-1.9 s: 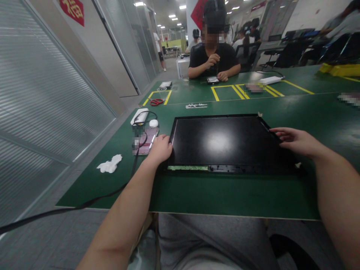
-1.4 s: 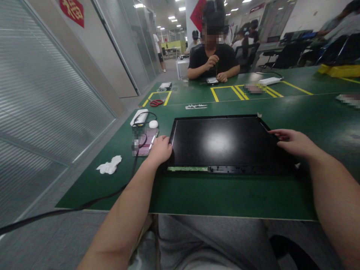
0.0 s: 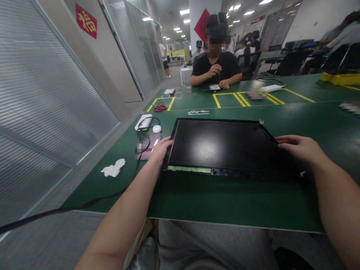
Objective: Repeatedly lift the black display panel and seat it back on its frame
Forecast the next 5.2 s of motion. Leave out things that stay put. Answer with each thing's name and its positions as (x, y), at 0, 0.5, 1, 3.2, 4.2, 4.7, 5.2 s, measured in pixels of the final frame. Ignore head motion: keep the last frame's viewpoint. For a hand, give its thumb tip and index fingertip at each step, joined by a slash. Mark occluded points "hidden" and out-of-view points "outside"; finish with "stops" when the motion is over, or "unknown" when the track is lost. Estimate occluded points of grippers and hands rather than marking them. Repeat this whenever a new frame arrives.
black display panel: (225, 143) (225, 143) (225, 142) (245, 133) (313, 124) (308, 124) (304, 125)
left hand: (175, 141)/(173, 137) (178, 139)/(171, 136) (174, 137)/(177, 137) (174, 138)/(176, 137) (170, 152)/(175, 140) stops
right hand: (278, 145)/(275, 141) (277, 145)/(274, 141) (277, 145)/(275, 140) (309, 137)/(314, 133) (343, 134)/(348, 137) (328, 137)/(335, 138) (321, 140)/(329, 139)

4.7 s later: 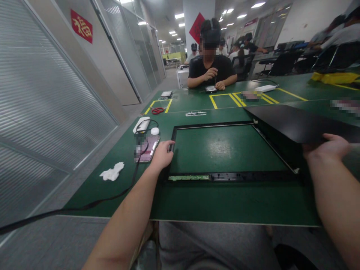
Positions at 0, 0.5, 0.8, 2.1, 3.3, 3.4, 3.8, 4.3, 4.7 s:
black display panel: (301, 122) (298, 123) (298, 124) hidden (214, 140) (215, 141) (217, 141) (220, 142) (221, 143)
left hand: (169, 153)/(175, 144) (169, 153)/(175, 144) (169, 153)/(176, 144) (163, 132)/(170, 133) (166, 142)/(171, 130) (166, 142)/(170, 130) (169, 142)/(171, 132) (174, 140)/(173, 134) (175, 141)/(174, 135)
right hand: (320, 134)/(326, 134) (314, 137)/(321, 136) (313, 138)/(320, 135) unknown

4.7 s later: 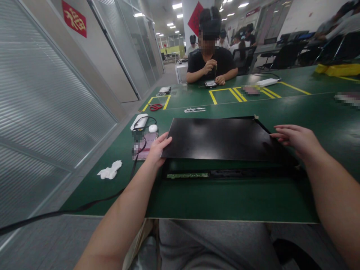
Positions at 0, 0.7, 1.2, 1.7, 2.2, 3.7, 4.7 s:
left hand: (173, 139)/(173, 133) (175, 141)/(172, 133) (175, 142)/(172, 134) (175, 143)/(171, 134) (176, 143)/(171, 135) (180, 147)/(174, 139) (179, 150)/(176, 145)
right hand: (274, 132)/(274, 130) (272, 134)/(271, 133) (270, 136)/(270, 136) stops

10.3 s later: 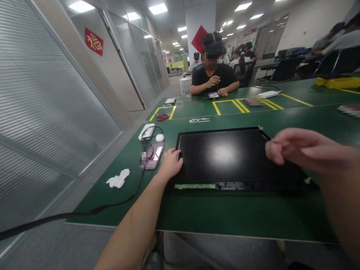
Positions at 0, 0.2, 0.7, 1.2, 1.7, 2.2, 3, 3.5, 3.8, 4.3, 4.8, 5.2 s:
black display panel: (231, 154) (231, 154) (231, 154) (231, 154) (228, 154) (228, 153) (228, 151) (227, 149) (227, 149) (226, 148) (226, 146) (227, 144)
right hand: (280, 141)/(269, 136) (283, 141)/(280, 135) (278, 152)/(278, 149) (281, 153)/(278, 149) (282, 152)/(279, 150) (279, 151)/(279, 150) (280, 151)/(279, 150) (279, 152)/(279, 150) (279, 152)/(279, 150) (278, 151)/(278, 147) (276, 149)/(276, 144) (276, 145)/(276, 145)

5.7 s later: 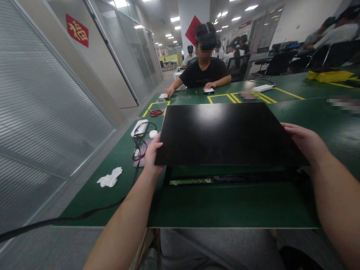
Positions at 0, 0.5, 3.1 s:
black display panel: (224, 132) (234, 131) hidden
left hand: (165, 144)/(168, 129) (165, 138)/(176, 136) (180, 157)/(179, 150)
right hand: (284, 129)/(273, 123) (303, 124)/(290, 119) unknown

